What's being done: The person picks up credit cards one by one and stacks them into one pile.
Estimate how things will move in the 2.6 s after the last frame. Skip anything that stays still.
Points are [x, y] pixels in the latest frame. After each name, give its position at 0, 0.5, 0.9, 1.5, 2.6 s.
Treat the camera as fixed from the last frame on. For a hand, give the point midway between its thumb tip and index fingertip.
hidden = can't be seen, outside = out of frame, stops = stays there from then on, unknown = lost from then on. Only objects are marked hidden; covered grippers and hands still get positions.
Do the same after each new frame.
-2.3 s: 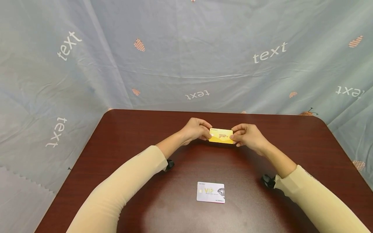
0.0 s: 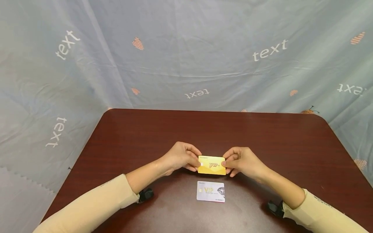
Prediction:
yellow credit card: [212, 165] [211, 178] [211, 186] [211, 191] [210, 191]
left hand: [193, 162] [193, 172] [193, 179] [193, 185] [192, 185]
right hand: [214, 162] [213, 173] [213, 180] [213, 185] [213, 185]

